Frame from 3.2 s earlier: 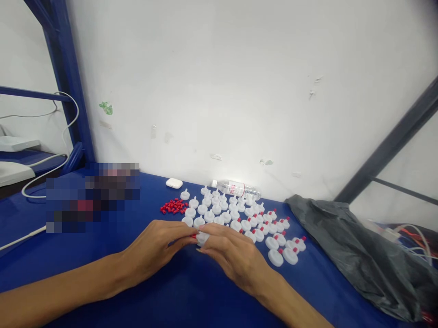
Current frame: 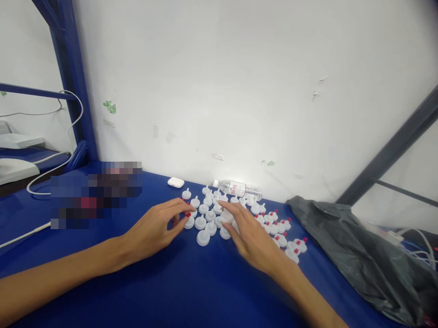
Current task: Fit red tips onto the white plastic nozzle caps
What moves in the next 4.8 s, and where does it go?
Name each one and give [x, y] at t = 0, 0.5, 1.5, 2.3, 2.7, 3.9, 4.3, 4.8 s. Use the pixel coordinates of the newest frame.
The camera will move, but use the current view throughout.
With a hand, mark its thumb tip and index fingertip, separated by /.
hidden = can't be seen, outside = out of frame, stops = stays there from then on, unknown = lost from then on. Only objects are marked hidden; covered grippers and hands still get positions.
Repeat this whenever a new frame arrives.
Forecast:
white plastic nozzle cap: [227, 218] [209, 234] [204, 245] [208, 232] hidden hidden hidden hidden
small red tip: [188, 214] [198, 233] hidden [199, 227] hidden hidden hidden hidden
small red tip: hidden hidden hidden hidden hidden [190, 210] [201, 227] hidden
left hand: [188, 217]/[193, 217] [202, 234]/[200, 236] unknown
right hand: [224, 223]/[216, 202] [209, 240]/[201, 217] [204, 248]/[191, 241] [216, 238]/[200, 237] [254, 198]/[246, 202] [251, 200]/[249, 198] [207, 238]/[201, 231] [211, 237]/[203, 231]

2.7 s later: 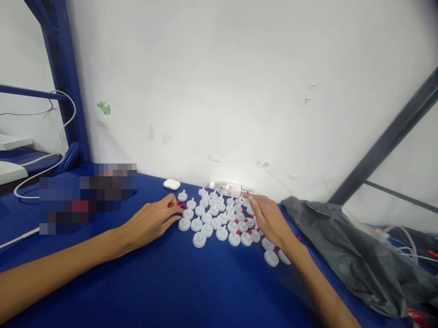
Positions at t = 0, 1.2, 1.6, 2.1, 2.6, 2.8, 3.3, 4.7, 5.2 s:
small red tip: hidden [186, 212] [197, 229] hidden hidden hidden [192, 237] hidden hidden
left hand: [177, 214]/[182, 216] [185, 213]/[191, 212] [193, 230]/[200, 229] [192, 229]/[199, 227] [190, 229]/[201, 227] [192, 231]/[202, 228] [191, 233]/[186, 251] [179, 225]/[179, 229] unknown
right hand: [250, 199]/[242, 203] [246, 201]/[245, 199] [204, 239]/[197, 233] [207, 239]/[200, 233] [210, 237]/[202, 234] [209, 240]/[200, 239] [213, 242]/[204, 257] [257, 201]/[258, 209] [254, 204]/[258, 210]

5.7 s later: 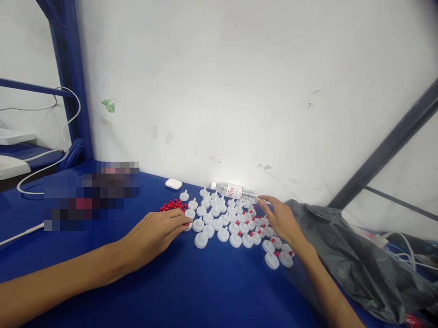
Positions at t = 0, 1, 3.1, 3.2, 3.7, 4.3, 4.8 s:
small red tip: [189, 224] [196, 231] hidden hidden hidden hidden hidden
white plastic nozzle cap: hidden hidden hidden hidden hidden [229, 194] [203, 226]
small red tip: hidden hidden hidden hidden hidden [184, 207] [192, 215]
left hand: [184, 223]/[189, 228] [191, 230]/[200, 231] unknown
right hand: [258, 199]/[256, 202] [208, 242]/[202, 241] unknown

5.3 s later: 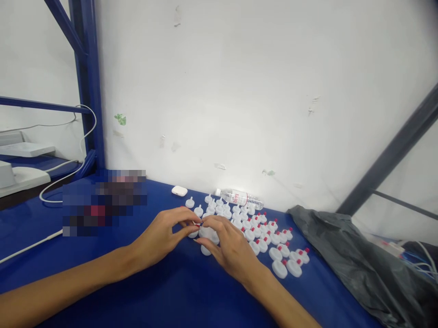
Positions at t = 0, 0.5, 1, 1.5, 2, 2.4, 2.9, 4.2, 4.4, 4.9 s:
white plastic nozzle cap: [209, 234] [208, 234] [206, 239] [270, 201] [271, 215] hidden hidden hidden hidden hidden
small red tip: [199, 224] [222, 213] [243, 203] [261, 194] hidden hidden hidden hidden hidden hidden
white plastic nozzle cap: hidden hidden hidden hidden hidden hidden [256, 209] [211, 235] [210, 239] [221, 233]
small red tip: hidden hidden hidden hidden hidden hidden hidden [198, 235] [195, 238] [209, 227]
left hand: [198, 226]/[201, 230] [195, 225]/[189, 243] [193, 231]/[188, 248] [179, 233]/[165, 242] [176, 234]/[173, 240] [176, 230]/[180, 237] unknown
right hand: [198, 238]/[199, 225] [202, 241]/[195, 222] [200, 246]/[195, 221] [260, 195]/[258, 194] [269, 211]/[273, 210] [255, 207]/[256, 207] [251, 206]/[245, 201] [203, 242]/[199, 233] [200, 246]/[196, 237] [215, 228]/[206, 227]

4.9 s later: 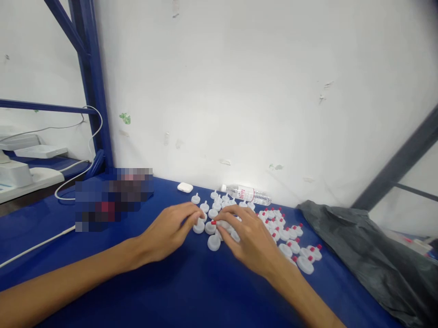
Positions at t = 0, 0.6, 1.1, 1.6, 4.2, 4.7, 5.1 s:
white plastic nozzle cap: [227, 228] [231, 253] [242, 261] stops
small red tip: [214, 222] [228, 243] [246, 252] stops
white plastic nozzle cap: hidden hidden [243, 224] [229, 222] [233, 245] stops
left hand: [198, 212]/[197, 224] [183, 212]/[184, 214] [185, 211]/[185, 214] [197, 215]/[207, 216] unknown
right hand: [220, 223]/[211, 222] [227, 248]/[230, 250] [239, 226]/[239, 230] [229, 221]/[227, 221] [233, 222]/[231, 223] [229, 222]/[223, 222] [217, 230]/[213, 222]

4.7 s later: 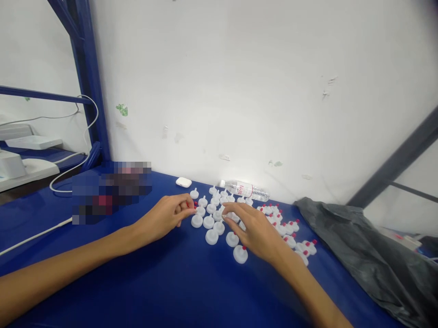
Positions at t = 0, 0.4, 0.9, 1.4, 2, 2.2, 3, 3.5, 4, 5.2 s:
white plastic nozzle cap: [231, 217] [221, 221] [220, 225] [218, 230] [214, 233] [215, 231] [218, 227] [246, 238] [246, 238] hidden
small red tip: [194, 210] [198, 215] [202, 223] [207, 231] [202, 231] [201, 224] [209, 222] hidden hidden hidden
white plastic nozzle cap: hidden hidden hidden hidden hidden hidden hidden [233, 219] [235, 216] [218, 228]
right hand: [228, 218]/[222, 217] [216, 225]/[212, 218] [213, 228]/[214, 222] [209, 237]/[211, 225] [203, 240]/[208, 229] [205, 240]/[207, 229] [215, 226]/[205, 220] [228, 212]/[230, 216] [235, 207]/[235, 215] [215, 230]/[205, 224]

